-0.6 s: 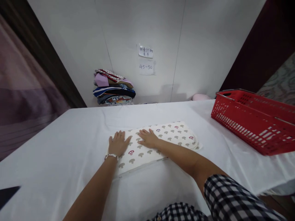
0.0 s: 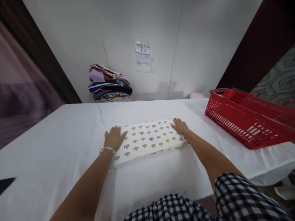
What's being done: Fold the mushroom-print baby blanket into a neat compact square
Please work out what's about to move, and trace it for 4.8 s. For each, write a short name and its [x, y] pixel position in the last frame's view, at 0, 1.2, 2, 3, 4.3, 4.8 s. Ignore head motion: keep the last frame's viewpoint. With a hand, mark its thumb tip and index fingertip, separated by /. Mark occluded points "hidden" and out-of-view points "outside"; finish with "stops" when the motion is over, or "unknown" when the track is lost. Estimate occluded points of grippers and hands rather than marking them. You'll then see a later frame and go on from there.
left hand: [126, 132]/[120, 127] [128, 159]/[135, 150] [132, 158]/[133, 152] [133, 155]/[133, 152] [136, 158]/[137, 154] [134, 154]/[137, 151]
right hand: [172, 125]/[172, 121] [164, 150]/[159, 146] [166, 151]/[160, 145] [166, 150]/[160, 146] [164, 151]/[160, 148] [164, 148]/[159, 148]

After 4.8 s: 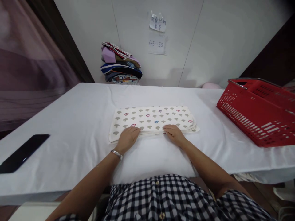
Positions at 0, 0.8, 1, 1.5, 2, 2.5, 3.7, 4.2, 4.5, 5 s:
left hand: [139, 132]/[142, 130] [133, 130]/[138, 128] [132, 134]/[138, 132] [129, 138]/[134, 134] [130, 137]/[133, 135] [130, 137]/[132, 138] [124, 134]/[125, 135] stops
right hand: [166, 131]/[162, 130] [166, 128]/[162, 128] [166, 132]/[162, 131] [165, 130]/[161, 130] [149, 125]/[146, 124] [135, 124]/[133, 121] [136, 128]/[133, 124] [182, 121]/[180, 118] [183, 120]/[182, 116] [179, 123]/[178, 118]

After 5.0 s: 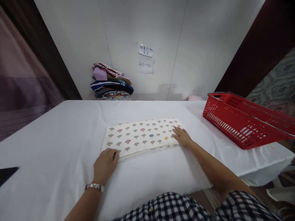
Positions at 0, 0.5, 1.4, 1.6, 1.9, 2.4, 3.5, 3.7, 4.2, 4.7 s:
left hand: [118, 152]/[117, 153] [128, 155]/[128, 151] [133, 154]/[133, 153] [135, 152]/[135, 152] [138, 149]/[140, 149] [141, 150]/[146, 149] [147, 150]/[149, 150] [147, 150]/[149, 150] [146, 150]/[150, 149] [142, 152]/[146, 150]
right hand: [173, 135]/[172, 130] [164, 148]/[159, 144] [160, 147]/[156, 145] [159, 146]/[156, 146] [158, 145]/[155, 145] [158, 144]/[155, 145] [158, 149]/[153, 146] [156, 148]/[152, 146] [157, 147]/[152, 146] [154, 147]/[150, 147]

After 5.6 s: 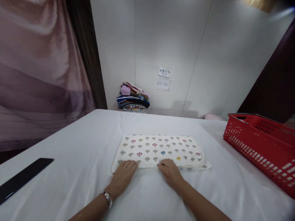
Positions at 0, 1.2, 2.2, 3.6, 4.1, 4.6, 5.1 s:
cream mushroom-print baby blanket: [159, 151] [159, 151] [159, 151] [160, 154] [164, 157] [165, 159] [164, 159]
left hand: [132, 168]/[138, 166] [144, 170]/[144, 172] [143, 167]/[144, 170] [127, 156]/[120, 150] [121, 161]/[120, 161] [119, 174]/[119, 167] [120, 173]/[119, 169]
right hand: [162, 167]/[157, 168] [150, 156]/[149, 149] [125, 152]/[125, 143] [202, 155]/[204, 154] [181, 160]/[179, 154] [124, 182]/[123, 176] [126, 173]/[123, 175]

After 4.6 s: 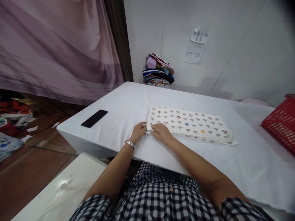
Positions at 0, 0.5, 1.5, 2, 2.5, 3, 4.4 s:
left hand: [148, 127]/[147, 123] [149, 126]/[148, 124] [149, 128]/[149, 126] [149, 126]/[149, 127] [148, 125]/[149, 127] [150, 128]/[151, 127] [154, 109]/[152, 108]

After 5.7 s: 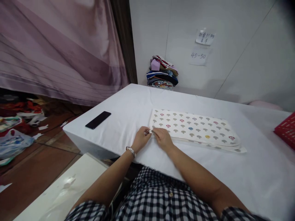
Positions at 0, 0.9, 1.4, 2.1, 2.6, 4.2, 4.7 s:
cream mushroom-print baby blanket: [191, 128] [190, 128] [188, 126] [185, 126] [182, 126] [210, 128] [209, 129]
left hand: [150, 134]/[150, 131] [148, 134]/[149, 132] [150, 133]/[148, 133] [154, 125]/[148, 124] [151, 122]/[144, 120] [243, 141]/[237, 142] [195, 129]/[193, 122]
right hand: [155, 133]/[151, 130] [156, 136]/[153, 135] [200, 142]/[195, 139] [233, 139]/[235, 137] [230, 143]/[233, 137] [246, 130]/[221, 127] [223, 129]/[219, 128]

